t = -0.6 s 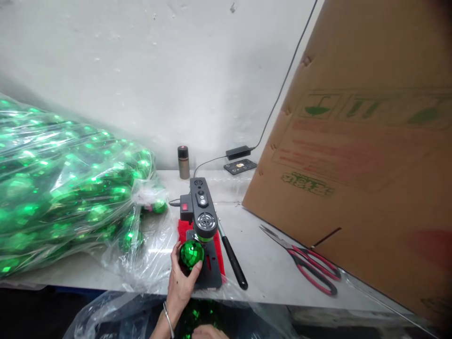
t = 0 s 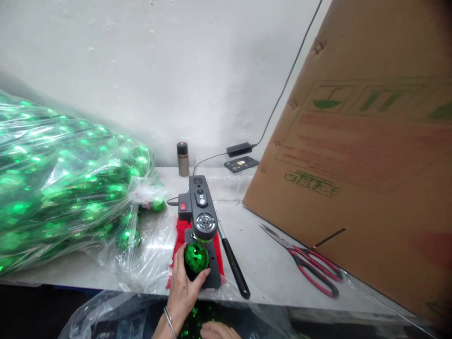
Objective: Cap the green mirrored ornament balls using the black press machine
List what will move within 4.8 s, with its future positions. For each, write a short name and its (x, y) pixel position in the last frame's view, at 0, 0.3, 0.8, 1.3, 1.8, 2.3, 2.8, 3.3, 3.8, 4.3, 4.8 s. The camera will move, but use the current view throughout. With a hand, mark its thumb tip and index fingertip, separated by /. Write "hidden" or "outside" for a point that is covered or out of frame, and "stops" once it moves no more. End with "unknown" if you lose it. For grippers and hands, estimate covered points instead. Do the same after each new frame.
green mirrored ornament ball: (196, 258) (202, 255) (206, 258) (208, 261) (208, 261) (208, 262) (208, 261) (208, 260) stops
black press machine lever: (234, 264) (234, 264) (236, 264) (228, 252) (229, 252) (229, 253) (231, 257) (231, 257) (230, 257) (225, 263) (237, 256)
left hand: (202, 265)/(186, 244) (210, 266)/(196, 240) (212, 268)/(197, 242) (213, 272)/(200, 244) (212, 271)/(200, 244) (211, 271)/(200, 245) (212, 271)/(200, 244) (212, 270)/(200, 243) (212, 268)/(200, 243) (211, 268)/(198, 244) (208, 269)/(194, 243)

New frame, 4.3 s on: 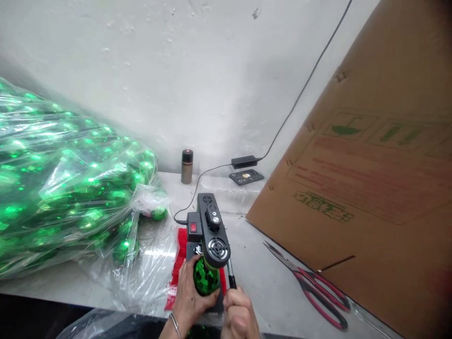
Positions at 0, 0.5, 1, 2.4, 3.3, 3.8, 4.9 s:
green mirrored ornament ball: (206, 277) (205, 274) outside (189, 307) (183, 307) (190, 284) (207, 276)
black press machine lever: (234, 287) (253, 280) (251, 284) (254, 282) (254, 279) stops
left hand: (211, 285)/(199, 257) (208, 286)/(193, 256) outside/(188, 304) (194, 316)/(175, 281) (186, 324)/(186, 311) (192, 296)/(176, 268) (210, 290)/(196, 259)
right hand: (239, 313)/(223, 325) (252, 275)/(243, 307) (248, 283)/(240, 314) (248, 287)/(239, 315) (246, 286)/(239, 315) (249, 280)/(241, 307) (249, 276)/(241, 303)

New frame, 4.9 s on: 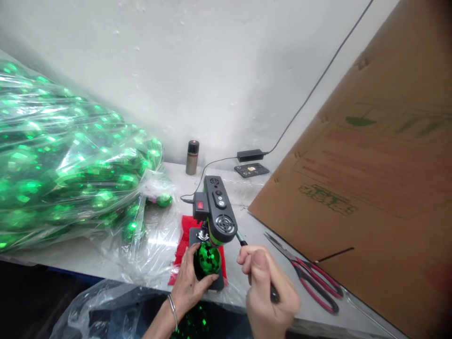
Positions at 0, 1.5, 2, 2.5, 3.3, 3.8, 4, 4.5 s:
green mirrored ornament ball: (165, 200) (165, 200) (167, 197) (163, 221) (184, 249) (206, 257) (207, 255) (209, 254)
black press machine lever: (255, 263) (247, 253) (248, 255) (249, 257) (254, 260) (254, 262) stops
left hand: (210, 273)/(197, 245) (176, 257)/(173, 239) (172, 193)/(170, 195) (161, 214)/(162, 216) (182, 243)/(178, 236) (206, 269)/(199, 241) (209, 266)/(203, 243) (213, 267)/(207, 243)

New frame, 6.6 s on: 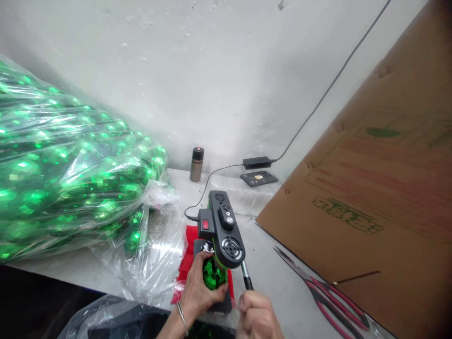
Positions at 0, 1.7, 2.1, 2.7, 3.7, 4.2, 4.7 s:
green mirrored ornament ball: hidden hidden (177, 249) (198, 268) (212, 277) stops
black press machine lever: (251, 291) hidden hidden (267, 294) (265, 293) (257, 290) (256, 289)
left hand: (221, 286)/(211, 257) (168, 197)/(163, 195) (174, 237)/(176, 239) (203, 276)/(189, 252) (218, 286)/(207, 257) (217, 288)/(208, 258) (217, 290)/(209, 259)

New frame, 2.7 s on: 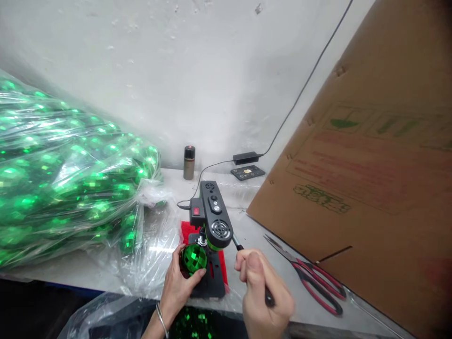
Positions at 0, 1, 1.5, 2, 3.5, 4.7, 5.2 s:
green mirrored ornament ball: (194, 260) (208, 267) (209, 268) (210, 269) (211, 268) hidden hidden
black press machine lever: (251, 267) (250, 268) (244, 267) (244, 267) (237, 272) hidden hidden
left hand: (199, 267)/(186, 246) (214, 275)/(203, 249) (214, 277)/(204, 251) (213, 279)/(205, 251) (214, 277)/(205, 250) (167, 217)/(165, 213) unknown
right hand: (248, 255)/(239, 284) (250, 262)/(238, 288) (250, 275)/(236, 300) (250, 278)/(234, 303) (245, 294)/(227, 305) unknown

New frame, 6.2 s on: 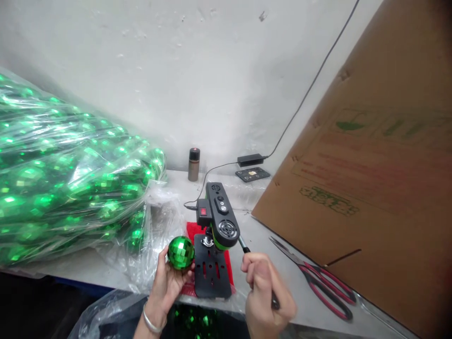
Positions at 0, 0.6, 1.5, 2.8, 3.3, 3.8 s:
green mirrored ornament ball: (181, 253) (202, 262) (215, 266) stops
black press machine lever: (256, 268) (258, 264) (255, 268) (251, 268) (249, 269) (243, 272)
left hand: (172, 244)/(185, 249) (207, 264)/(194, 247) (221, 277)/(208, 248) stops
right hand: (256, 259)/(249, 289) (254, 254)/(245, 278) (256, 268)/(247, 296) (255, 277)/(243, 298) (256, 281)/(242, 302) (252, 293)/(234, 305)

